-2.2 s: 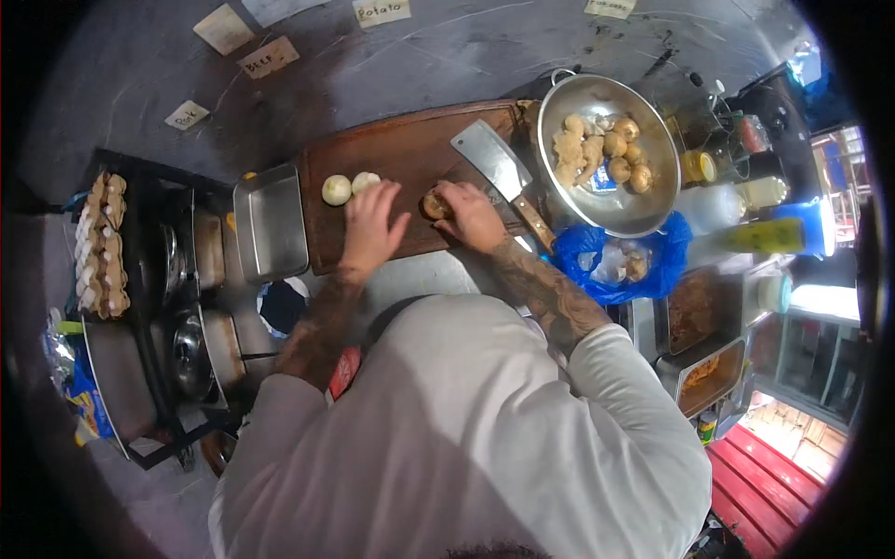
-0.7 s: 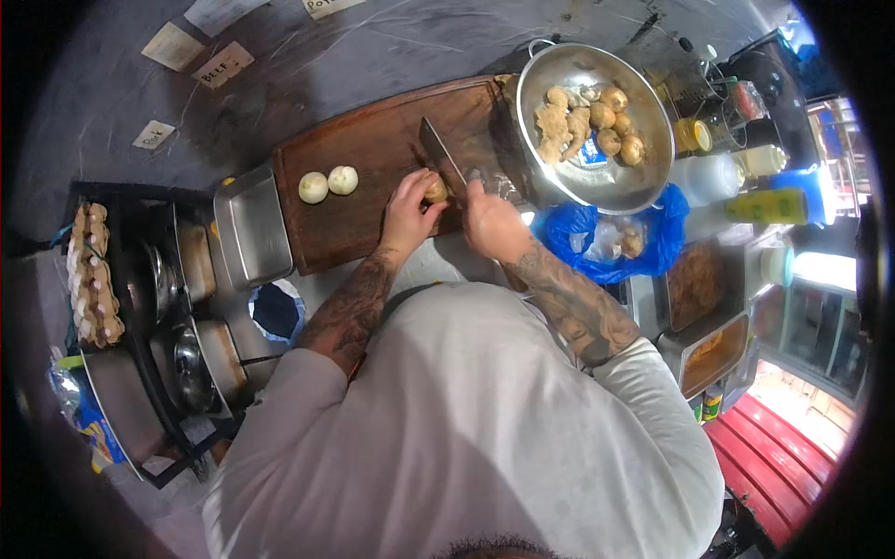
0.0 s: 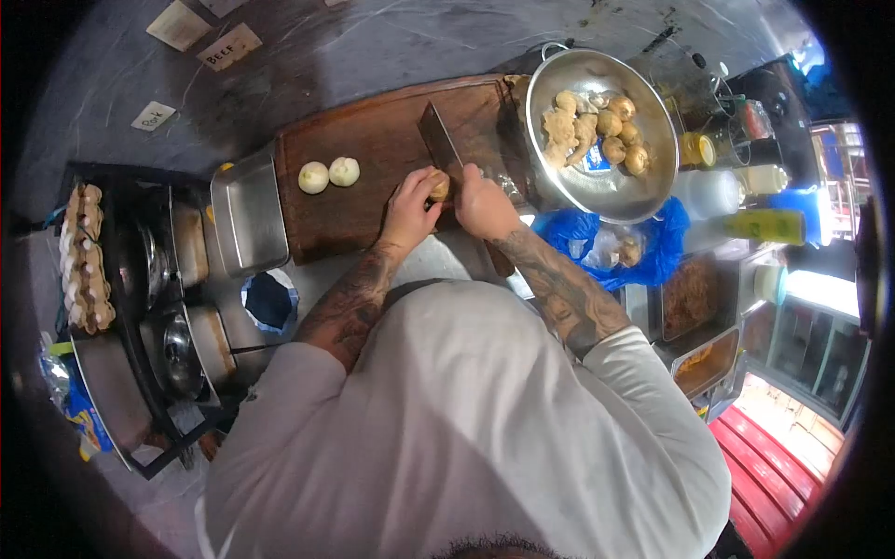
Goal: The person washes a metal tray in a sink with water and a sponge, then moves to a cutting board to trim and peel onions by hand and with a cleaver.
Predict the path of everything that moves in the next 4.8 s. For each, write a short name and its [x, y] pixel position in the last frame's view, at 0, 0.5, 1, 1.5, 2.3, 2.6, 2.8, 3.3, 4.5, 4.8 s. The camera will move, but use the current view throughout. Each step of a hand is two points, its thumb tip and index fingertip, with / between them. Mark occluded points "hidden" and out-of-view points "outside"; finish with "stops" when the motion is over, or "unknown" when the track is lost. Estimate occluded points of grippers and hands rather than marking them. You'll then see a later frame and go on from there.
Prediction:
onion: [438, 187] [438, 187] [441, 186] [427, 180] [423, 174] [426, 182] [429, 181] [428, 178] [425, 178] [422, 166]
cleaver with wooden handle: [442, 144] [438, 149] [448, 148] [450, 149] [468, 133] [447, 147] [444, 146] [430, 140] [436, 142] [440, 141]
left hand: [447, 204]/[444, 176] [444, 203]/[443, 176] [446, 198]/[442, 168] [436, 193]/[432, 164] [427, 180]/[427, 155] [436, 195]/[426, 163] [437, 194]/[427, 163] [434, 192]/[426, 160] [433, 191]/[426, 162] [434, 173]/[420, 154]
right hand: [464, 198]/[473, 185] [461, 200]/[471, 191] [468, 198]/[475, 189] [472, 196]/[476, 189] [483, 189]/[493, 180] [475, 206]/[482, 193] [469, 209]/[476, 195] [458, 199]/[464, 186] stops

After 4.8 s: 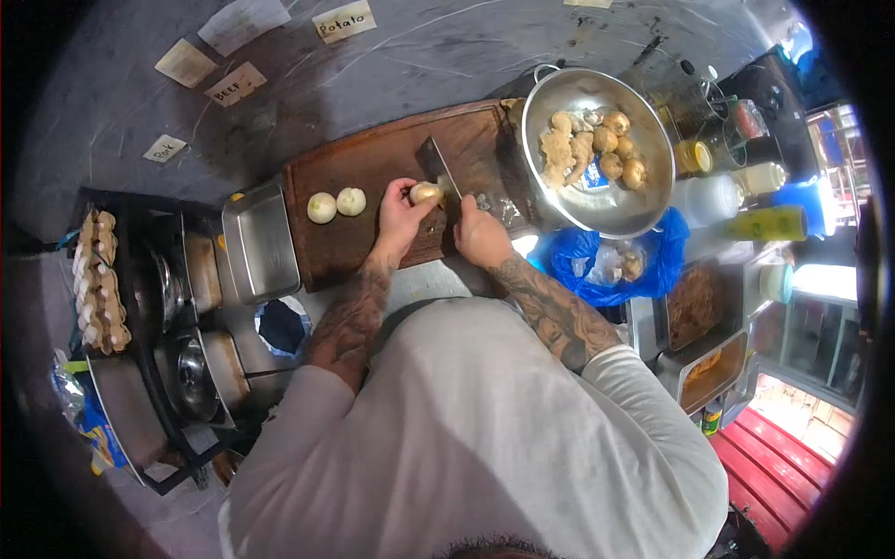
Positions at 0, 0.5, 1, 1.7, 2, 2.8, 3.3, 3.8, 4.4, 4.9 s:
onion: [425, 194] [397, 159] [395, 181] [448, 188] [474, 204] [460, 220] [461, 227] [456, 229] [461, 232] [462, 211]
cleaver with wooden handle: [441, 170] [446, 176] [484, 156] stops
onion peel scraps: hidden hidden hidden hidden [434, 199] hidden hidden hidden [432, 233] [436, 211]
left hand: [437, 200]/[423, 183] [379, 162]/[398, 153] [373, 185]/[402, 175] [440, 204]/[436, 191] [429, 201]/[432, 195] [438, 231]/[436, 212] [440, 236]/[438, 218] [436, 233]/[431, 228] [426, 236]/[420, 238] [430, 221]/[432, 210]
right hand: [462, 223]/[472, 212] [467, 216]/[474, 205] [501, 201]/[501, 175] [466, 185]/[455, 173] [497, 194]/[476, 181] [451, 240]/[463, 198] [452, 251]/[464, 194] [458, 250]/[459, 199] [463, 254]/[449, 208] [462, 237]/[456, 187]

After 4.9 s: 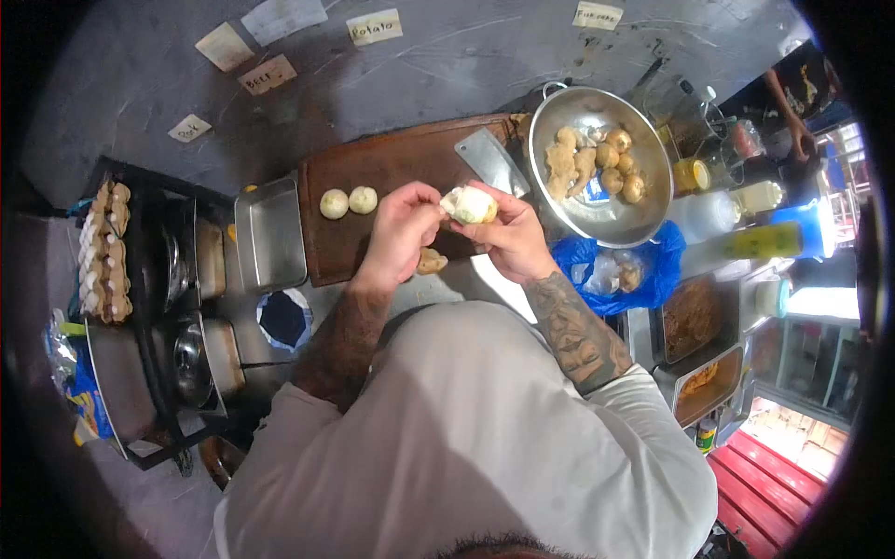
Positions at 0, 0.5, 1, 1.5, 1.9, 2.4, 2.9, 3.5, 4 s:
onion: [471, 205] [482, 209] [480, 198] [496, 205] [490, 226] [489, 245] [479, 240] stops
onion peel scraps: [447, 204] [449, 196] [450, 188] [451, 193] [457, 213] [464, 239] [440, 227] [423, 216] [428, 224]
left hand: [441, 213]/[444, 203] [464, 209]/[457, 209] [444, 189]/[444, 185] [428, 184]/[438, 170] [474, 225]/[474, 205] [484, 257]/[494, 244] [464, 237]/[468, 234] [441, 221]/[444, 214] [452, 240]/[452, 225]
right hand: [470, 229]/[467, 184] [470, 231]/[476, 181] [487, 227]/[486, 170] [492, 231]/[503, 182] [485, 257]/[488, 208] [487, 271]/[504, 217] [473, 270]/[497, 221] [481, 259]/[498, 223] [475, 265]/[493, 228]

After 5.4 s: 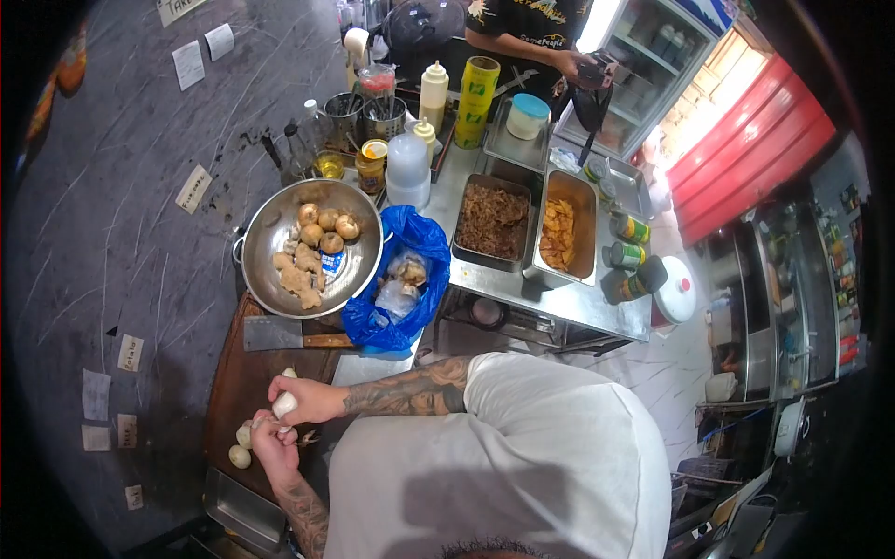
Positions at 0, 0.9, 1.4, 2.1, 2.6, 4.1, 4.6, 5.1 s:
onion: [285, 405] [281, 412] [284, 403] [268, 393] [312, 367] [265, 419] [264, 408] [264, 408]
onion end piece: [289, 373] [289, 373] [289, 373] [289, 373] [289, 373] hidden hidden [395, 282]
onion peel scraps: [281, 429] [257, 429] [261, 428] [244, 441] [221, 451] [271, 491] hidden hidden
left hand: [276, 419]/[270, 414] [268, 415]/[268, 413] [279, 414]/[268, 412] [267, 423]/[250, 427] [197, 436]/[209, 437] [256, 484]/[252, 484] [374, 342]/[325, 306] [387, 326]/[387, 301]
right hand: [288, 425]/[278, 399] [295, 429]/[275, 404] [293, 416]/[279, 402] [275, 364]/[256, 385] [310, 354]/[310, 358] [280, 424]/[262, 407] [333, 304]/[314, 317] [392, 284]/[396, 271]

